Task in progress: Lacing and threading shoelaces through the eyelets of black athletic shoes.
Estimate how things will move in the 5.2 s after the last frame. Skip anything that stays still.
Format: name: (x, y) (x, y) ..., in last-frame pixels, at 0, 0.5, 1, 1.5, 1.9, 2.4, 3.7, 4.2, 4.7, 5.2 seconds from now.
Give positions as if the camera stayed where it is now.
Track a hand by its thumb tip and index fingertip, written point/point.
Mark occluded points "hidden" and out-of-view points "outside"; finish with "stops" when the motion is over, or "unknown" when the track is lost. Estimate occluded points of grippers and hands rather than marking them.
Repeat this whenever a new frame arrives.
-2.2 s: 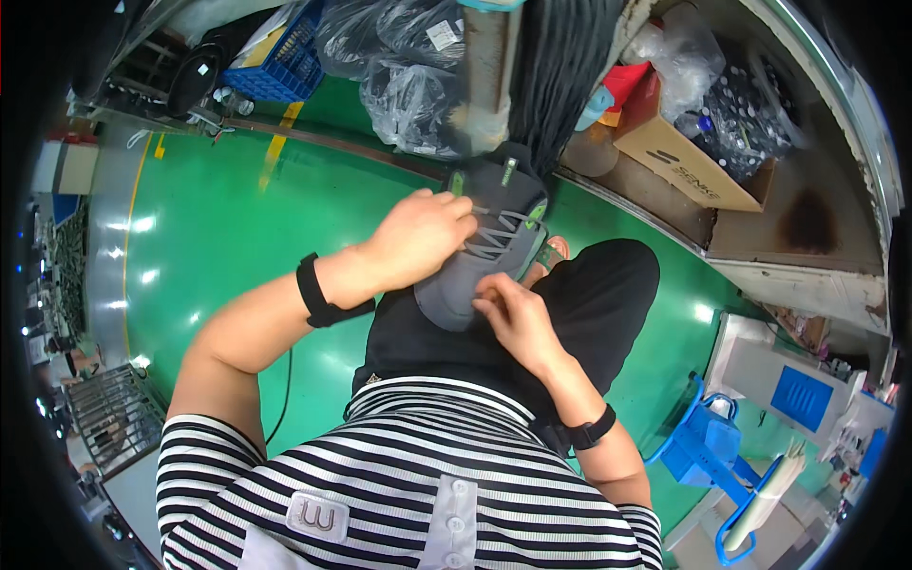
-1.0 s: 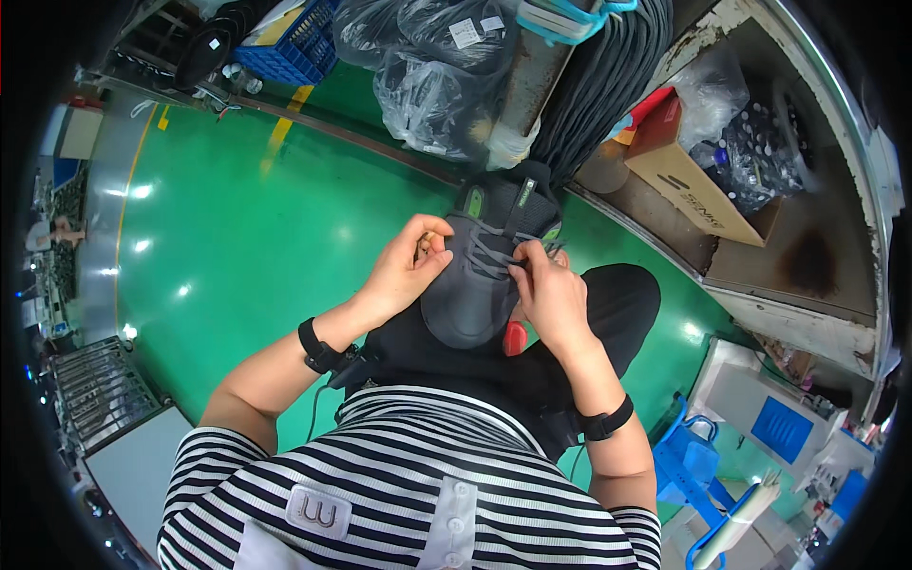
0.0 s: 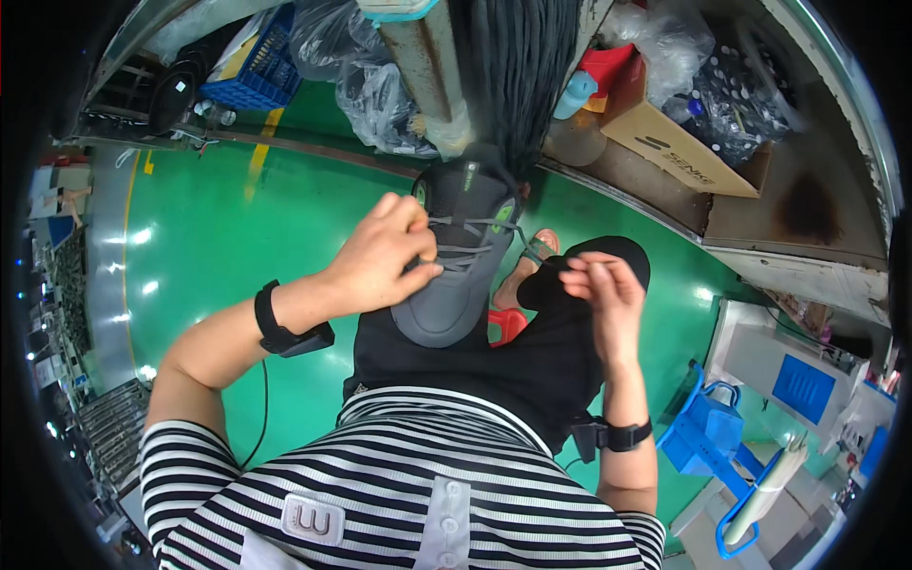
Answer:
black and grey shoe upper: (456, 249) (455, 251) (451, 250) (448, 249) (447, 251) (450, 249) (448, 253) (447, 247) (436, 247) (433, 249)
grey shoelace: (462, 239) (461, 240) (454, 242) (464, 241) (463, 242) (462, 244) (458, 249) (447, 240) (437, 236) (435, 238)
left hand: (431, 269)/(415, 260) (337, 211)/(355, 202) (387, 251)/(391, 234) (433, 259)/(420, 251) (400, 225)/(419, 208) (405, 209)/(422, 201) (427, 211)/(424, 208) (414, 211)/(434, 198) (419, 205)/(411, 203) (423, 198)/(426, 173)
right hand: (599, 269)/(585, 262) (653, 263)/(647, 246) (495, 249)/(496, 238) (649, 271)/(638, 263) (648, 266)/(642, 250) (518, 241)/(521, 243) (495, 215)/(492, 220) (455, 211)/(455, 217) (444, 214)/(441, 210) (444, 215)/(442, 208)

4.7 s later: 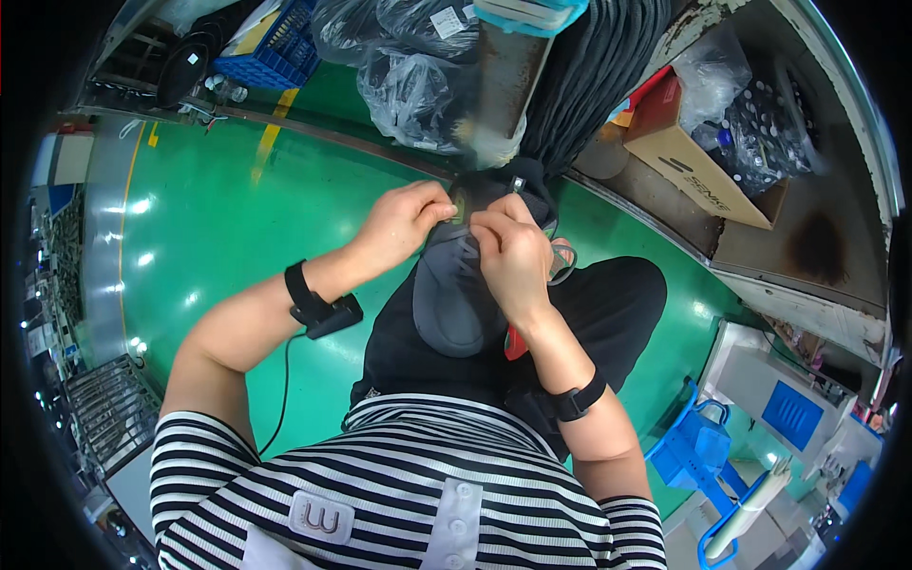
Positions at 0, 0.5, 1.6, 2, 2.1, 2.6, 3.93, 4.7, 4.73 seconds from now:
grey shoelace: (469, 248) (467, 250) (475, 256) (492, 249) (495, 247) (492, 251) stops
left hand: (452, 214)/(443, 210) (457, 206)/(461, 180) (507, 306)/(526, 284) (350, 158)/(357, 166) (406, 178)/(408, 174) (454, 204)/(448, 208) (456, 214)/(461, 194) (477, 206)/(469, 196) (480, 206)/(471, 197)
right hand: (478, 226)/(475, 222) (478, 227)/(478, 220) (545, 330)/(532, 328) (663, 288)/(660, 273) (597, 265)/(594, 255) (560, 238)/(565, 242) (552, 234)/(559, 217) (518, 204)/(519, 208) (519, 201)/(519, 203)

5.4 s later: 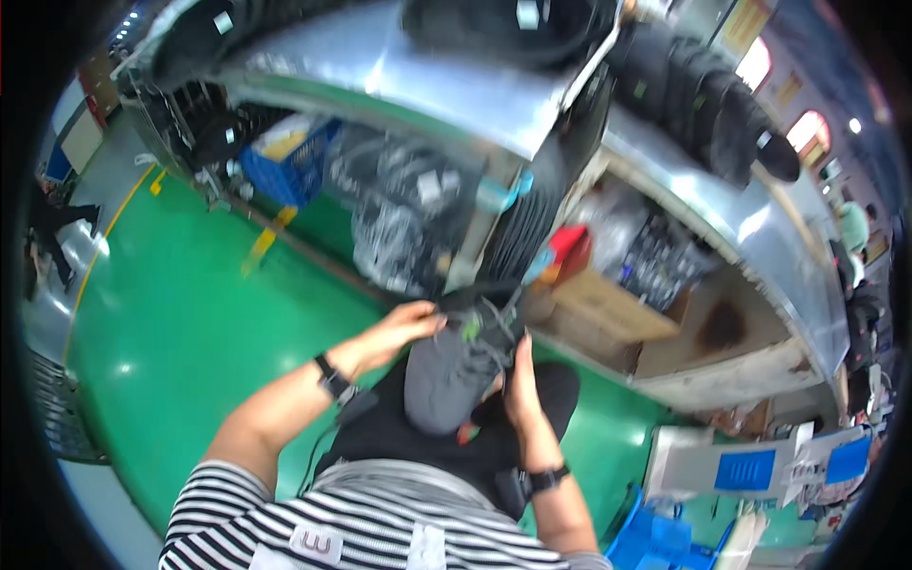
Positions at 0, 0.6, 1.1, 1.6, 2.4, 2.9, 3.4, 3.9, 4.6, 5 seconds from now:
black and grey shoe upper: (459, 356) (470, 2) (467, 30) (467, 30) (467, 30) (467, 30) (467, 30) hidden hidden hidden
black and grey shoe upper: (724, 135) (724, 135) (737, 139) (464, 363) (447, 358) stops
grey shoelace: hidden hidden hidden hidden (549, 197) (413, 367) (428, 460) stops
left hand: (445, 323)/(455, 319) (514, 72)/(533, 32) (487, 112)/(507, 54) (471, 356)/(468, 290) (450, 336)/(438, 299) (250, 216)/(252, 228) (171, 391)/(174, 388) (300, 319)/(307, 322) (418, 364)/(415, 366) (424, 357)/(415, 359)
right hand: (528, 337)/(504, 323) (700, 217)/(705, 200) (764, 173)/(757, 170) (544, 336)/(535, 326) (563, 213)/(567, 210) (554, 440)/(549, 440) (686, 437)/(685, 432) (543, 401)/(538, 395) (463, 386)/(466, 392) (467, 390)/(467, 383)

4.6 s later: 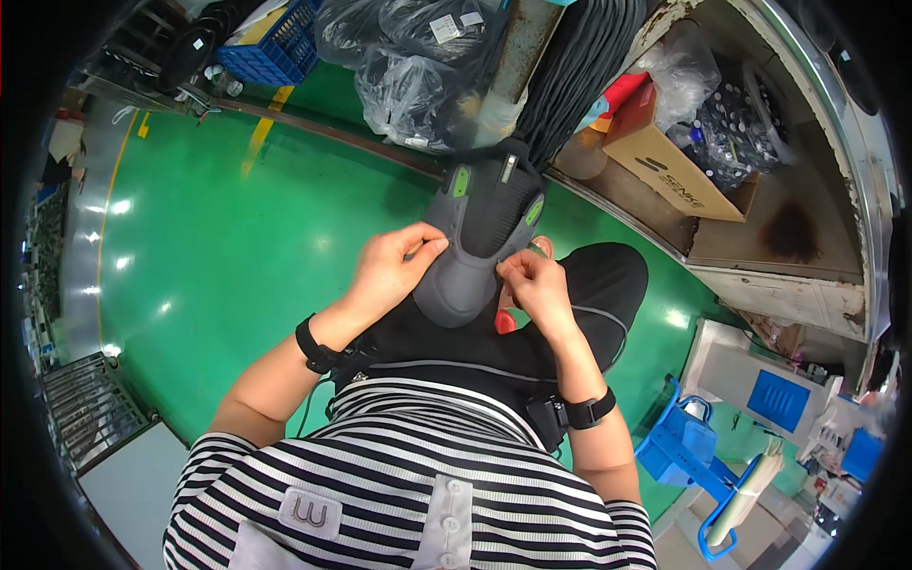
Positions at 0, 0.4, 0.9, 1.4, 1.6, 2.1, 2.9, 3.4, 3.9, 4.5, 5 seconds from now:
grey shoelace: (463, 370) (468, 366) (466, 364) (468, 365) (466, 363) (468, 362) (469, 358) (477, 357) (468, 356) (455, 355) (465, 352)
left hand: (442, 245)/(439, 248) (450, 236)/(438, 239) (435, 256)/(453, 238) (448, 240)/(447, 219) (453, 235)/(451, 221) (459, 222)/(457, 215) (483, 216)/(470, 214) (492, 223)/(479, 221) (493, 223)/(482, 222) (495, 212)/(488, 212) (404, 247)/(400, 233)
right hand: (503, 267)/(506, 275) (508, 273)/(508, 265) (505, 278)/(501, 255) (507, 249)/(515, 241) (508, 239)/(507, 236) (508, 245)/(510, 238) (505, 238)/(506, 237) (517, 244)/(518, 241) (520, 246)/(521, 243) (566, 202)/(547, 206) (485, 232)/(477, 219)

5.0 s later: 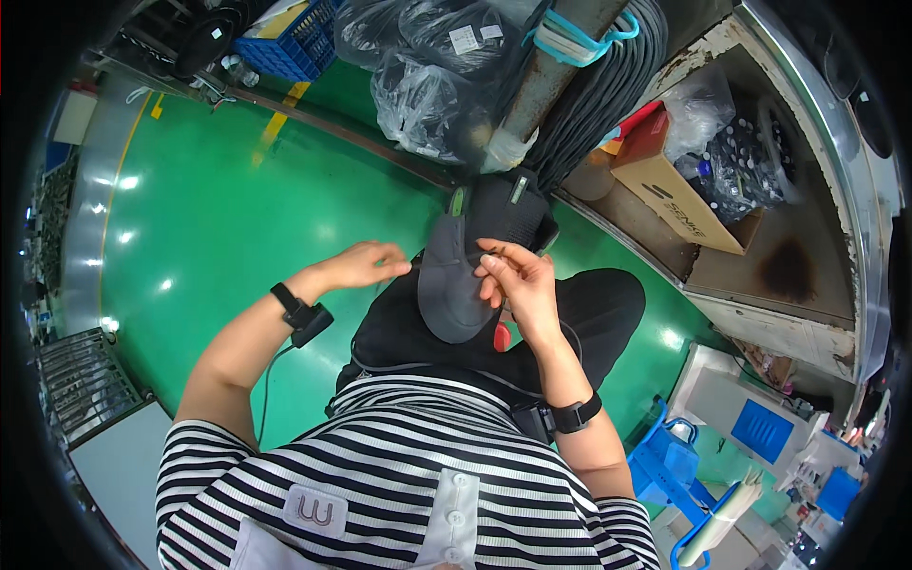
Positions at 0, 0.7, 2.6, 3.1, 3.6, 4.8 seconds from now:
grey shoelace: (459, 368) (616, 294) (461, 260) (473, 265) (480, 266) (498, 269)
left hand: (409, 263)/(406, 247) (455, 376)/(479, 335) (235, 178)/(233, 171) (439, 249)/(430, 246) (458, 251)/(453, 255) (494, 236)/(495, 233)

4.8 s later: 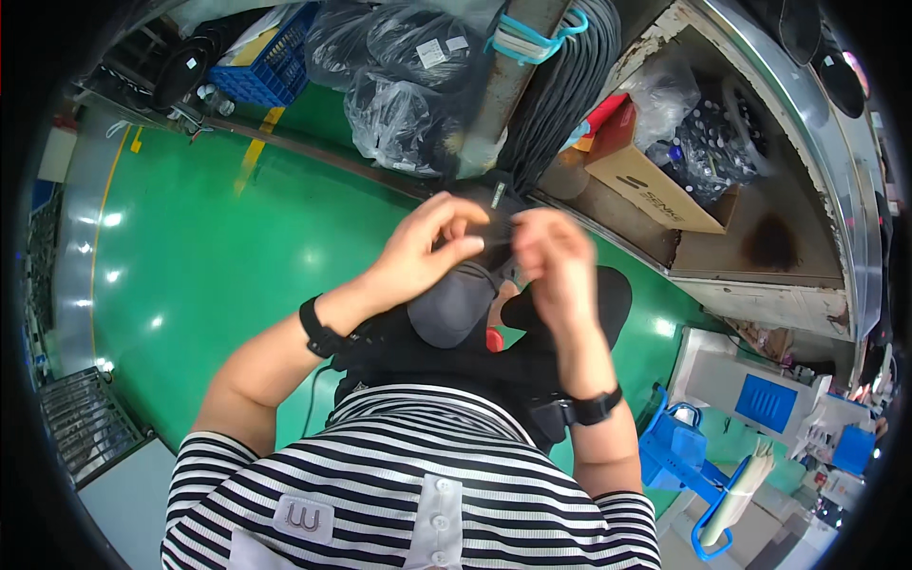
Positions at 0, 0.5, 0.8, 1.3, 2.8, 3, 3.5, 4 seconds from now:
grey shoelace: (482, 268) (513, 261) (493, 264) (464, 261) (466, 262) (466, 262) (465, 271) (474, 267)
left hand: (474, 236)/(475, 234) (480, 261)/(481, 262) (437, 240)/(443, 243) (253, 183)/(259, 175) (434, 245)/(432, 237) (466, 229)/(464, 227) (471, 242)/(467, 232) (480, 253)/(482, 214)
right hand: (526, 226)/(517, 223) (625, 247)/(617, 235) (667, 318)/(667, 315) (597, 276)/(593, 270) (520, 264)/(527, 259) (514, 260)/(524, 255) (483, 273)/(481, 272) (490, 297)/(484, 300)

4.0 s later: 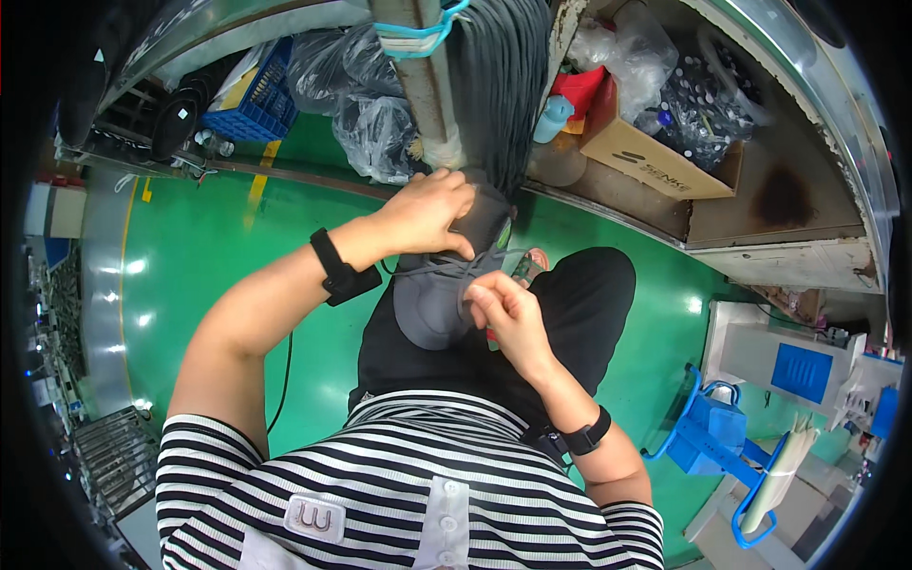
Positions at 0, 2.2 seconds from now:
left hand: (463, 254)/(458, 214) (442, 230)/(438, 228)
right hand: (474, 296)/(469, 300) (474, 218)/(475, 220)

